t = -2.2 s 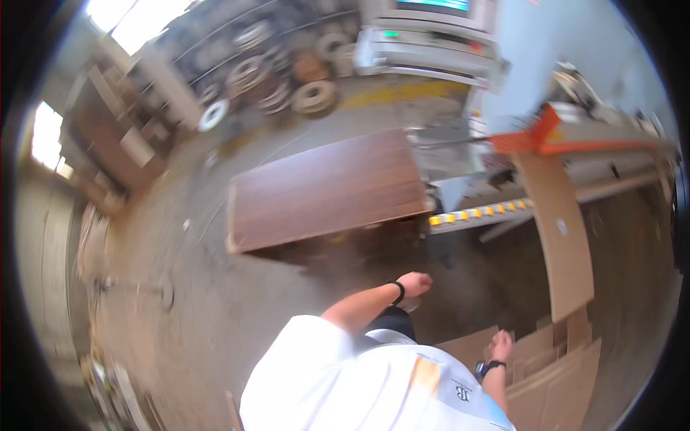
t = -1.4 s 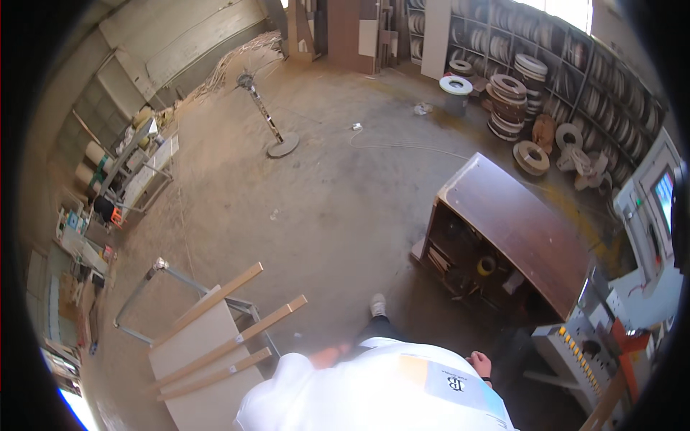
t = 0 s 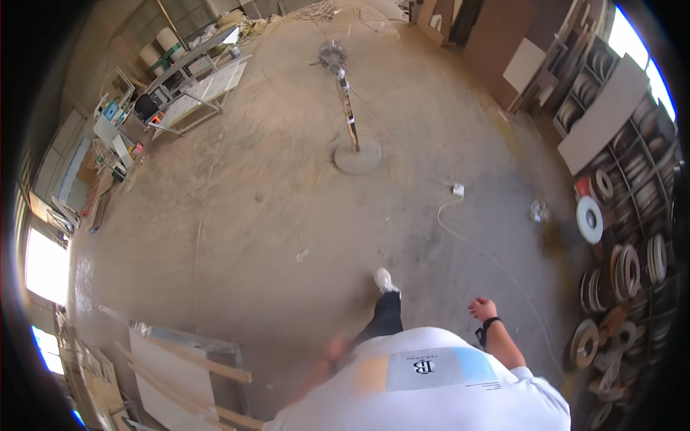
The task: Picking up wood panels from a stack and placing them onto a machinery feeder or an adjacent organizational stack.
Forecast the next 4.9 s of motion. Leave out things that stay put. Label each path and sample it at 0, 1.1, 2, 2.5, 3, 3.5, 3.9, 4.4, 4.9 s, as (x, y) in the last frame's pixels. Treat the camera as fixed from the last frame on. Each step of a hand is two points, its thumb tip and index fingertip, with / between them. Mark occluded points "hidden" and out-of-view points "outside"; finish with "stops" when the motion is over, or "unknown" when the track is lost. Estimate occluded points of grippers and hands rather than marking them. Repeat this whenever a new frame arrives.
pedestal fan with wire cage: (332, 55) (330, 57) (329, 84) (331, 75) (333, 68) (334, 61) stops
left hand: (351, 341)/(351, 340) (390, 183)/(388, 189) (414, 152)/(413, 162) (418, 159)/(418, 166) (415, 167)/(413, 174) (405, 201)/(402, 206) (401, 262)/(399, 264) (425, 317)/(427, 320) (416, 350)/(418, 350)
right hand: (474, 298)/(470, 301) (388, 45)/(387, 46) (342, 88)/(342, 85) (338, 82)/(336, 82) (345, 78)/(343, 79) (447, 122)/(446, 123) (376, 161)/(380, 167) (297, 274)/(300, 273) (294, 388)/(294, 385)

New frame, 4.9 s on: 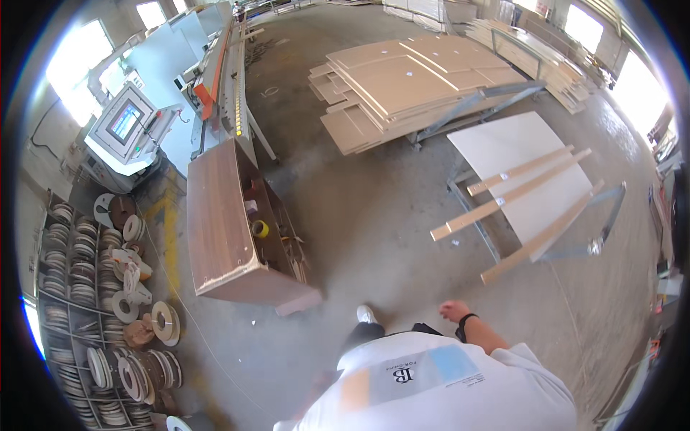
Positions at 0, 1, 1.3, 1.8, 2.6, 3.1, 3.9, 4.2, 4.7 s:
long narrow wood panel: (369, 62) (369, 62) (369, 62) (369, 62) (378, 57) (367, 61) (325, 68) (312, 86) (289, 97)
left hand: (335, 374)/(333, 373) (308, 194)/(310, 195) (307, 164)/(308, 167) (323, 104)/(323, 106) (353, 71)/(340, 77) (336, 77)/(335, 81) (278, 102)/(278, 106) (256, 115)/(257, 118) (229, 125)/(223, 129)
right hand: (439, 308)/(440, 309) (397, 153)/(398, 156) (393, 155)/(393, 159) (392, 138)/(391, 141) (343, 121)/(344, 127) (345, 121)/(346, 126) (363, 93)/(362, 97) (362, 84)/(361, 89) (345, 91)/(344, 94)

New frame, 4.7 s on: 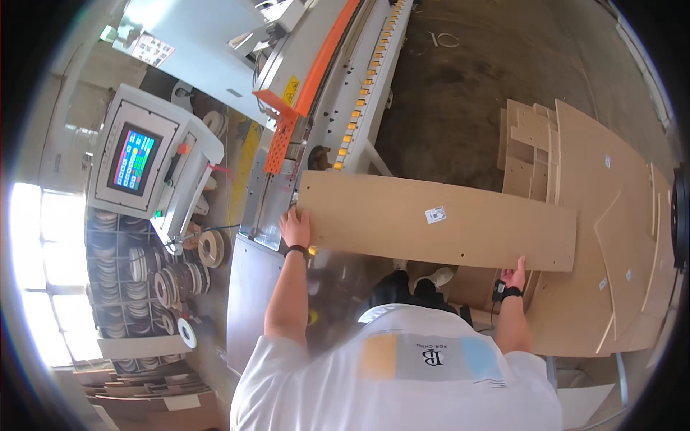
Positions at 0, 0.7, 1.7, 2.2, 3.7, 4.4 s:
long narrow wood panel: (436, 223) (402, 205) (433, 127) outside stops
left hand: (306, 211)/(296, 206) (318, 201)/(310, 188) (367, 158)/(366, 153) (458, 250)/(460, 246) (331, 241)/(331, 241) (307, 274)/(299, 257)
right hand: (524, 253)/(519, 253) (489, 261)/(485, 259) (487, 199)/(484, 197) (490, 330)/(488, 330) (470, 350)/(467, 349) (515, 279)/(512, 279)

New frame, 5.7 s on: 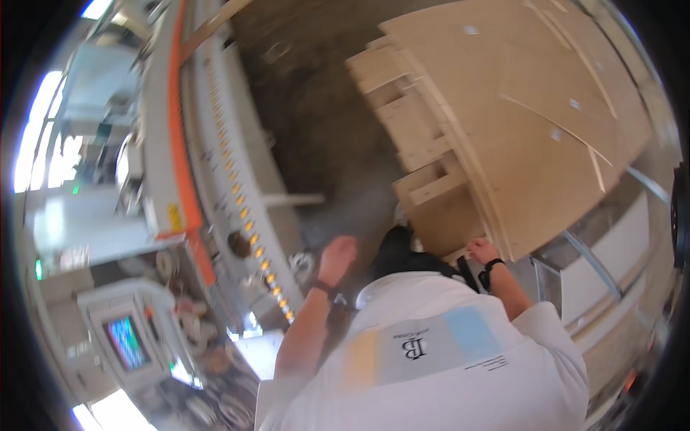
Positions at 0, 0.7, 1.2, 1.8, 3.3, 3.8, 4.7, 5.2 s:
medium rectangular wood panel: (564, 99) (564, 99) (557, 100) (520, 131) (344, 257) (304, 250) (267, 210) (331, 20)
left hand: (353, 244)/(355, 240) (490, 102)/(491, 97) (508, 98)/(506, 94) (453, 195)/(453, 183) (274, 303)/(279, 308) (295, 307)/(284, 305) (270, 265)/(263, 252) (345, 262)/(348, 257)
right hand: (469, 241)/(468, 242) (458, 336)/(455, 336) (418, 346)/(414, 348) (454, 324)/(452, 324) (468, 211)/(465, 213) (403, 245)/(406, 245) (355, 196)/(360, 199) (452, 263)/(454, 262)

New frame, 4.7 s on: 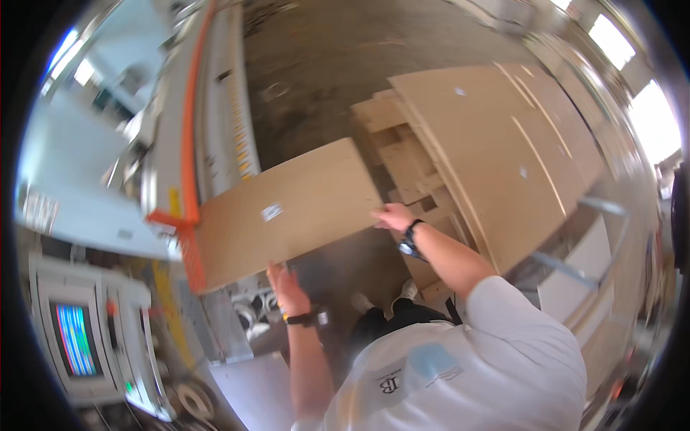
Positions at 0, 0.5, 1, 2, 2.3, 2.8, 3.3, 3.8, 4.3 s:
medium rectangular wood panel: (286, 212) (385, 58) stops
wide squarish wood panel: (547, 145) (547, 145) (547, 145) (552, 156) (552, 163) (552, 176) (543, 199) (511, 216) (391, 273)
left hand: (282, 270)/(271, 259) (358, 274)/(360, 270) (424, 291)/(422, 291) (491, 246)/(483, 229) (490, 246)/(482, 228) (487, 240)/(478, 225) (522, 203)/(519, 203) (495, 257)/(492, 256) (410, 341)/(408, 336)
right hand: (374, 209)/(375, 214) (451, 277)/(451, 278) (525, 255)/(522, 260) (560, 207)/(563, 220) (564, 217)/(562, 222) (553, 234)/(549, 238) (544, 265)/(537, 269) (548, 260)/(537, 265) (485, 262)/(476, 268)

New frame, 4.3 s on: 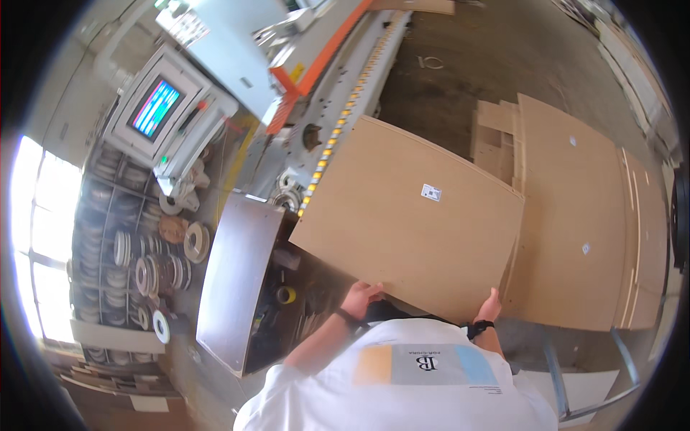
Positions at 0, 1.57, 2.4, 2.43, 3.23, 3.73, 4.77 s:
wide squarish wood panel: (412, 218) (323, 190) (327, 194) (326, 194) (317, 194) (320, 195) (325, 149)
air blow gun with black hose: hidden (259, 202) (296, 324) (300, 329) (279, 263) (283, 303) (278, 298)
left hand: (380, 281)/(382, 280) (259, 205)/(256, 215) (291, 320)/(289, 318) (301, 333)/(298, 327) (281, 258)/(288, 271) (289, 304)/(290, 311) (285, 301)/(284, 303)
right hand: (494, 284)/(484, 285) (422, 250)/(421, 257) (428, 247)/(422, 252) (427, 247)/(422, 251) (429, 240)/(427, 241) (424, 242)/(418, 250) (411, 180)/(409, 185)

